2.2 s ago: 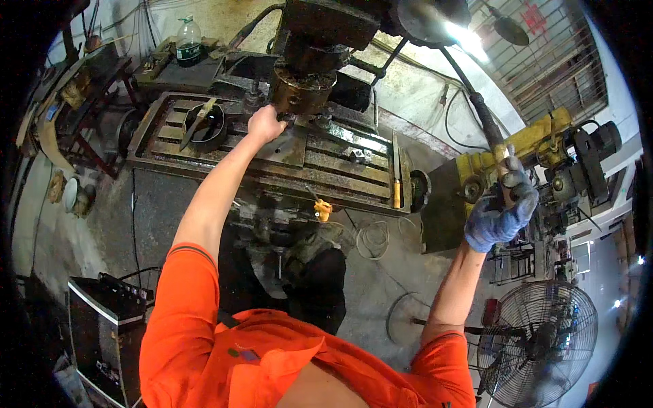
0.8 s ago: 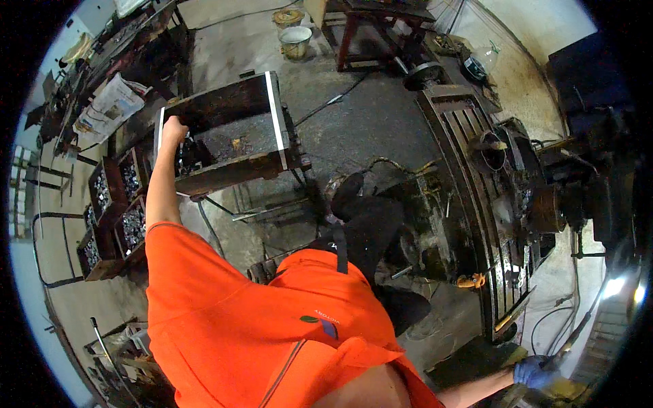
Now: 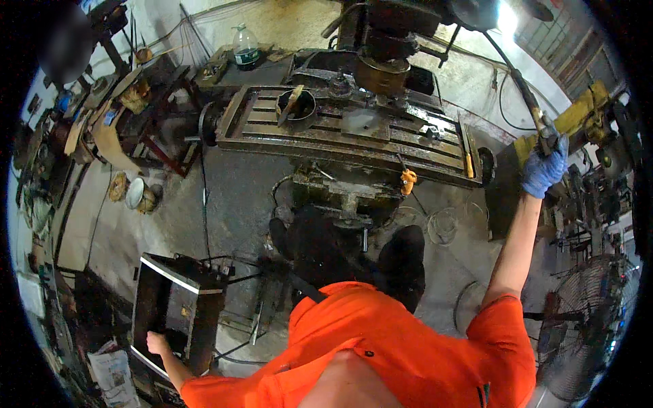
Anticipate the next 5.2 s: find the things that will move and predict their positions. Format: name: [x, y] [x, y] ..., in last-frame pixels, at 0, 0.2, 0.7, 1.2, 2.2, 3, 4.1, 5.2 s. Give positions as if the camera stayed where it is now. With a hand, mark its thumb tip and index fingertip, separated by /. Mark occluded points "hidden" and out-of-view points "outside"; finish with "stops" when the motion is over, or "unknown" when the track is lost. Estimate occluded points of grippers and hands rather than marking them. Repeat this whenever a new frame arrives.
yellow air blow gun: [408, 181] [408, 181] [408, 181] [408, 181] [394, 138] [412, 177] [407, 180] [407, 180]
long machine feed lever: [529, 100] [534, 97] [546, 95] [572, 49] [571, 38] [571, 38] [571, 38] [537, 85]
small metal workpiece: hidden hidden [154, 211] [202, 158] [236, 178] [360, 124] [370, 100] [368, 103]
left hand: [156, 334]/[155, 336] [153, 331]/[147, 334] [138, 209]/[145, 204] [203, 162]/[205, 149] [230, 178]/[229, 168] [356, 132]/[363, 117] [366, 107]/[358, 100] [364, 109]/[355, 106]
right hand: [543, 138]/[550, 131] [549, 138]/[554, 130] [575, 124]/[564, 116] unknown

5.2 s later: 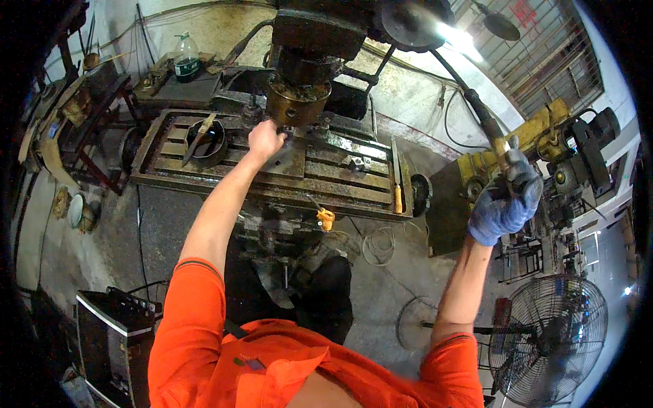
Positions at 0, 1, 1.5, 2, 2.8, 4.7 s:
wooden-handled oil brush: [200, 137] [220, 134] [230, 133] [271, 133] [279, 146] [249, 133]
long machine feed lever: [489, 123] [482, 129] [491, 130] [484, 138] [468, 143] hidden
left hand: [283, 137]/[274, 134] [225, 136]/[220, 116] [210, 148]/[213, 141] [261, 137]/[261, 132] [261, 153]/[263, 143] [229, 141]/[231, 139]
right hand: [540, 188]/[515, 172] [520, 191]/[501, 181] [529, 181]/[510, 162] [520, 185]/[496, 185] [490, 195]/[471, 185] unknown

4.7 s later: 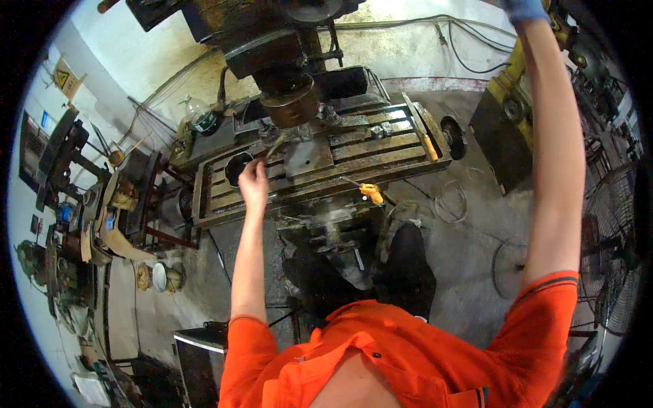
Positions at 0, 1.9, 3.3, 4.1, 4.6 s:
yellow air blow gun: [370, 193] [327, 241] [313, 271] stops
wooden-handled oil brush: [272, 149] hidden [237, 172] stops
left hand: [261, 162]/[262, 161] [242, 271]/[240, 264] [216, 392]/[213, 390] [216, 384]/[209, 384] [176, 370]/[173, 365]

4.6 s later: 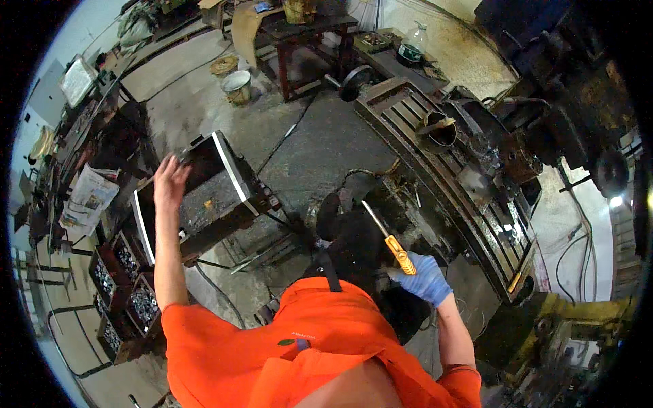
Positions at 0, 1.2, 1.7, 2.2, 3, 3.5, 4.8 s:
yellow air blow gun: [399, 254] [464, 249] stops
long machine feed lever: hidden hidden hidden hidden [595, 283] [591, 262] [603, 265]
small metal workpiece: [182, 159] [476, 173] [486, 167] stops
left hand: [172, 159]/[174, 152] [471, 176]/[474, 172] [479, 171]/[479, 157] [481, 172]/[478, 156] [427, 158]/[427, 144] [159, 201]/[150, 198] [174, 195]/[168, 187]
right hand: [390, 274]/[400, 263] [463, 249]/[463, 251] [493, 283]/[498, 280] unknown

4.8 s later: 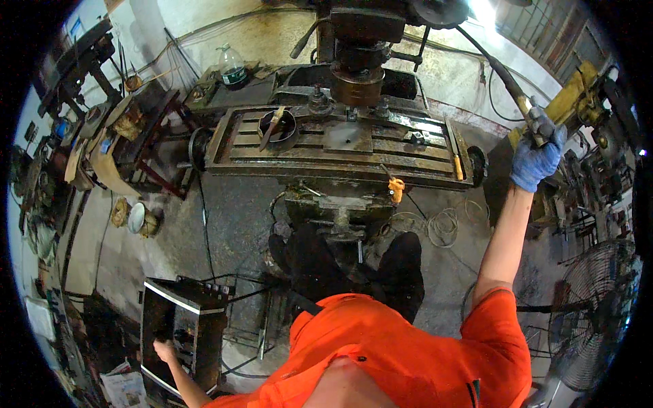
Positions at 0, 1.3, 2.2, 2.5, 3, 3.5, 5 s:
yellow air blow gun: [396, 189] [396, 189] [371, 148] [375, 131] [301, 231] [296, 239] [396, 189]
long machine feed lever: [514, 89] [546, 16] stops
small metal workpiece: hidden [155, 262] [195, 232] [186, 240] [237, 229] [230, 225] [348, 118]
left hand: [168, 341]/[159, 339] [141, 260]/[143, 256] [189, 227]/[193, 222] [185, 241]/[186, 233] [235, 232]/[232, 211] [230, 220]/[228, 216] [347, 126]/[343, 118]
right hand: [554, 128]/[541, 123] [416, 193]/[416, 196] [378, 165]/[389, 164] [373, 144]/[385, 147] [311, 250]/[328, 240] [305, 253]/[327, 248] [421, 222]/[423, 220]

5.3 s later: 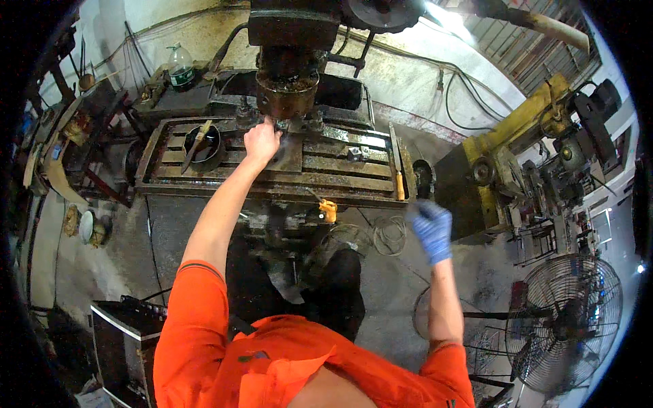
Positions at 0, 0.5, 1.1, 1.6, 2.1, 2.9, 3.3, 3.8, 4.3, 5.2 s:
wooden-handled oil brush: [197, 145] [197, 145] [197, 145] [195, 144] [193, 145] [182, 159] [221, 152] [267, 136] [239, 140] [191, 144]
long machine feed lever: [531, 20] [508, 57] [462, 100] [465, 101] [472, 96] [470, 101] [475, 98] [466, 104] [457, 109] [450, 116]
left hand: [278, 134]/[267, 125] [279, 134]/[267, 126] [280, 133]/[270, 126] [195, 155]/[186, 137] [182, 159]/[182, 151] [164, 169]/[166, 162] [200, 158]/[206, 154] [259, 139]/[262, 136] [225, 150]/[229, 145] [141, 217]/[131, 204]
right hand: [409, 213]/[412, 207] [588, 99]/[570, 72] [524, 167]/[504, 151] [525, 165]/[504, 147] [531, 160]/[511, 144] [524, 162]/[503, 147] [528, 155]/[509, 136] [524, 164]/[500, 156] [502, 169]/[482, 164] [483, 164]/[480, 148]

